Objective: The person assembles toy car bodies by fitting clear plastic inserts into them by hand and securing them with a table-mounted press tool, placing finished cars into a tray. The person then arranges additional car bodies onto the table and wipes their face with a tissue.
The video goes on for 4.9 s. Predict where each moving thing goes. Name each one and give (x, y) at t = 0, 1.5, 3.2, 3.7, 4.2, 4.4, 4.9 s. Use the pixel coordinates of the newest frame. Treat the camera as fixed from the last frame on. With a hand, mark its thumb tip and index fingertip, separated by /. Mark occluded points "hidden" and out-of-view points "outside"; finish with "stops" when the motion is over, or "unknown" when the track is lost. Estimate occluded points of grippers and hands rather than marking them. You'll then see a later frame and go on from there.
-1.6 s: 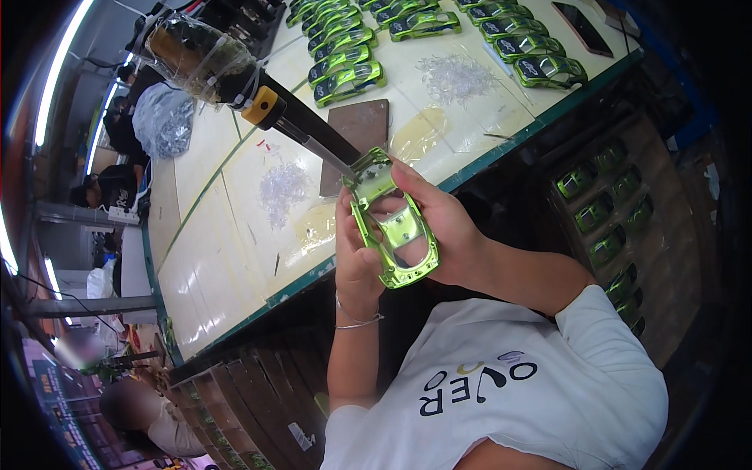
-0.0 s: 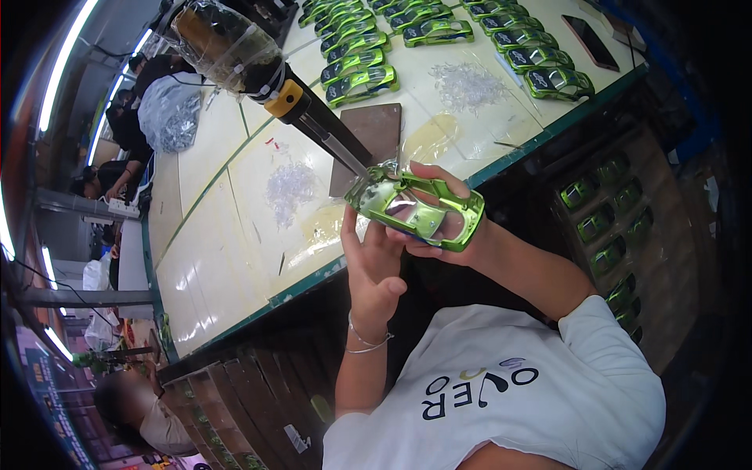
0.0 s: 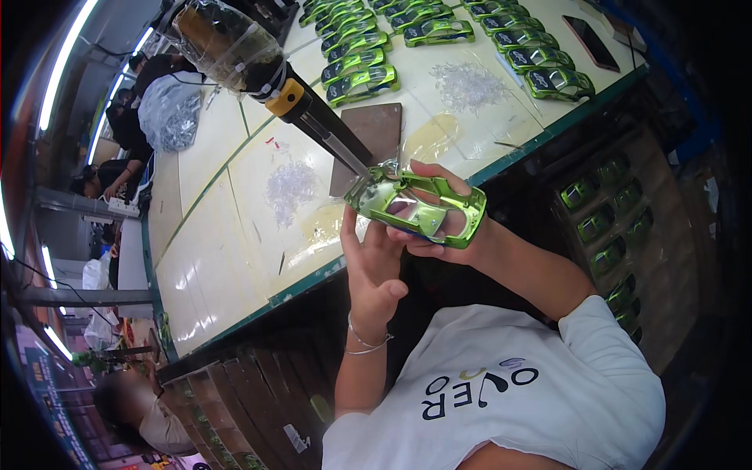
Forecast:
green toy car body: (418, 207) (466, 229) hidden hidden hidden hidden hidden
left hand: (406, 283)/(358, 200) (426, 305)/(407, 248) (396, 330)/(398, 334) (392, 333)/(393, 335) (315, 367)/(313, 368) (233, 436)/(237, 440) (256, 445)/(261, 449)
right hand: (418, 163)/(389, 187) (474, 194)/(441, 211) (421, 242)/(415, 238) (416, 251)/(409, 248) stops

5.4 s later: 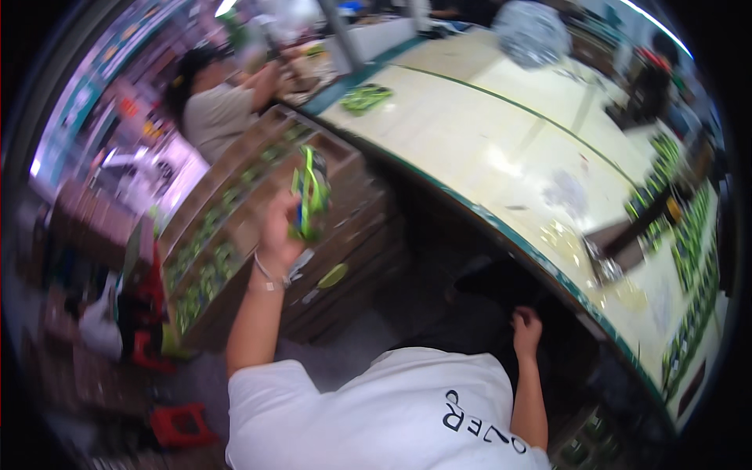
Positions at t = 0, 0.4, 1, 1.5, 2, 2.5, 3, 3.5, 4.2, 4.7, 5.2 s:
green toy car body: (309, 194) (518, 329) (501, 348) (545, 338) (572, 325) (583, 325) (577, 326) stops
small clear plastic insert: hidden hidden hidden (519, 225) (551, 309) (562, 316) hidden hidden hidden hidden hidden
left hand: (297, 202)/(311, 192) (500, 343)/(507, 336) (519, 187)/(514, 186) (528, 218)/(527, 216) (546, 291)/(556, 279) (547, 326)/(566, 310) (536, 300)/(550, 290) (540, 318)/(543, 317) (540, 300)/(550, 290) (537, 331)/(557, 314) (537, 333)/(557, 316)
right hand: (513, 315)/(513, 309) (512, 336)/(509, 311) (494, 340)/(489, 330) (529, 336)/(534, 315) (534, 342)/(576, 309) (539, 340)/(581, 311) (540, 339)/(585, 310) (546, 335)/(582, 312) stops

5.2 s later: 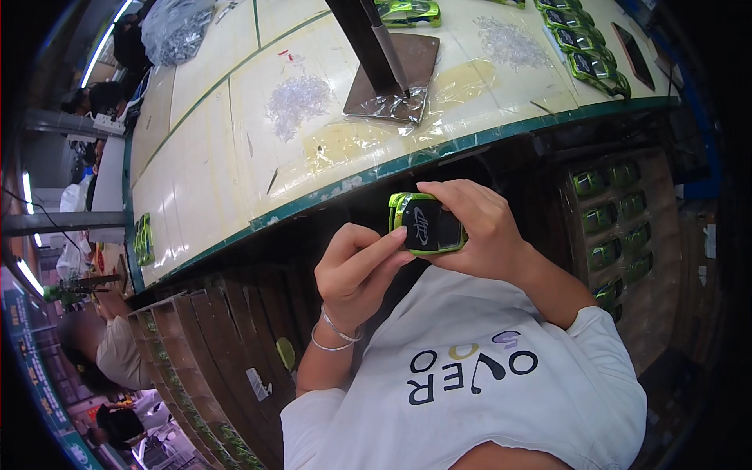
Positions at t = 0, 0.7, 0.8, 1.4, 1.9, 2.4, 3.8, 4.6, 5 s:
green toy car body: (427, 223) (413, 216) (415, 222) (421, 243) (416, 248) (414, 249) (425, 239) (436, 242) (439, 246)
small clear plastic insert: hidden hidden hidden hidden (518, 67) (470, 96) (497, 134) (445, 212) (452, 218)
left hand: (410, 256)/(401, 229) (366, 229)/(372, 195) (376, 230)/(393, 206) (367, 226)/(391, 221) (365, 233)/(388, 229) (369, 234)/(389, 232) (388, 227)/(411, 221) (421, 242)/(432, 228) (426, 252)/(436, 237)
right hand: (426, 242)/(428, 188) (418, 238)/(420, 185) (420, 241)/(425, 189) (512, 70)/(520, 73) (520, 76)/(514, 71) (476, 98)/(474, 96) (511, 130)/(497, 123) (457, 219)/(453, 215) (460, 228)/(463, 210)

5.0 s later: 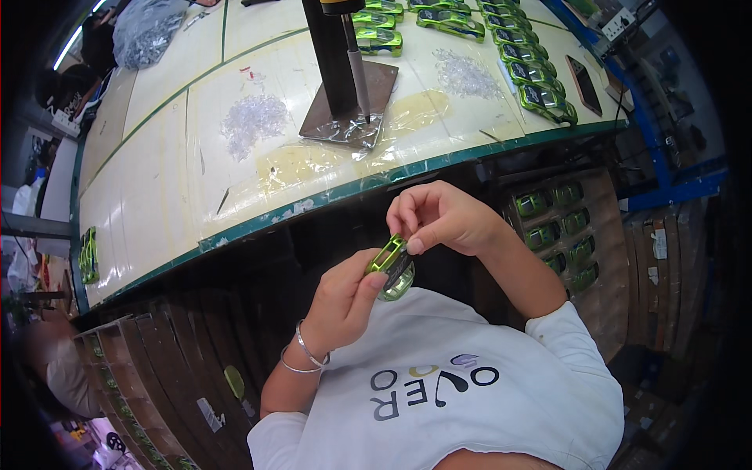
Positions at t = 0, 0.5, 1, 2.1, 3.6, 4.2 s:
green toy car body: (391, 267) (370, 243) (383, 257) (403, 173) (415, 153) (419, 145)
left hand: (379, 273)/(387, 259) (337, 252)/(356, 229) (374, 274)/(370, 215) (379, 180)/(370, 125) (406, 248)/(338, 143) (418, 263)/(343, 138)
right hand: (412, 249)/(414, 232) (369, 284)/(352, 248) (389, 297)/(378, 248) (423, 135)/(390, 117) (418, 114)/(371, 125) (422, 110)/(377, 124)

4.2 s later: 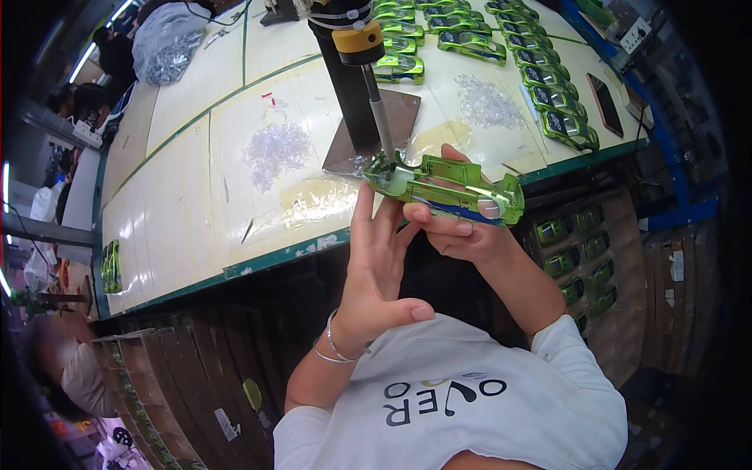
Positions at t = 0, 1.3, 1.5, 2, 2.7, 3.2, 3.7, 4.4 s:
green toy car body: (443, 192) (400, 301) (446, 273) (626, 323) hidden hidden hidden hidden
green toy car body: (114, 267) (114, 267) (114, 267) (114, 267) (114, 267) (112, 254) (143, 220) (179, 215)
green toy car body: (107, 269) (107, 269) (107, 269) (107, 269) (107, 269) (102, 261) (127, 227) (157, 216)
left hand: (436, 314)/(368, 179) (360, 287)/(367, 277) (347, 284)/(354, 277) (358, 266)/(369, 264) (243, 199)/(240, 198) (124, 252)/(97, 254) (160, 229)/(128, 225) (182, 210)/(170, 196)
right hand: (446, 149)/(402, 169) (421, 315)/(400, 278) (452, 300)/(449, 251) (614, 314)/(622, 327) (570, 256)/(578, 245) (442, 285)/(440, 282) (428, 286)/(425, 282) (194, 245)/(185, 225)

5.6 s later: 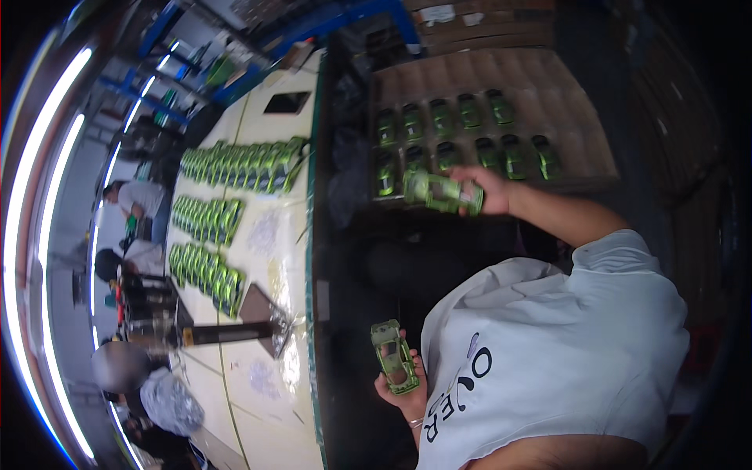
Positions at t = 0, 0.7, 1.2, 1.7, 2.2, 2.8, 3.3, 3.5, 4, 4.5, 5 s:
green toy car body: (443, 192) (525, 105) (525, 105) hidden hidden hidden hidden hidden hidden hidden hidden
green toy car body: (395, 356) (449, 199) (575, 149) hidden hidden hidden hidden hidden hidden hidden hidden
bunch of green toy car bodies: hidden hidden hidden hidden outside outside outside outside (250, 413) (244, 417) (244, 417)
left hand: (380, 376)/(383, 341) (434, 235)/(414, 224) (520, 240)/(513, 219) (495, 242)/(494, 230) (317, 460)/(315, 456) outside outside outside (233, 411)/(239, 424) outside unknown
right hand: (454, 174)/(438, 173) (457, 193)/(449, 183) (570, 130)/(569, 135) (563, 127)/(573, 126) (406, 283)/(402, 282) (407, 330)/(404, 333) (406, 330)/(403, 333) (407, 333)/(404, 336) (398, 319)/(396, 321) (397, 331)/(396, 333) (404, 330)/(402, 333)

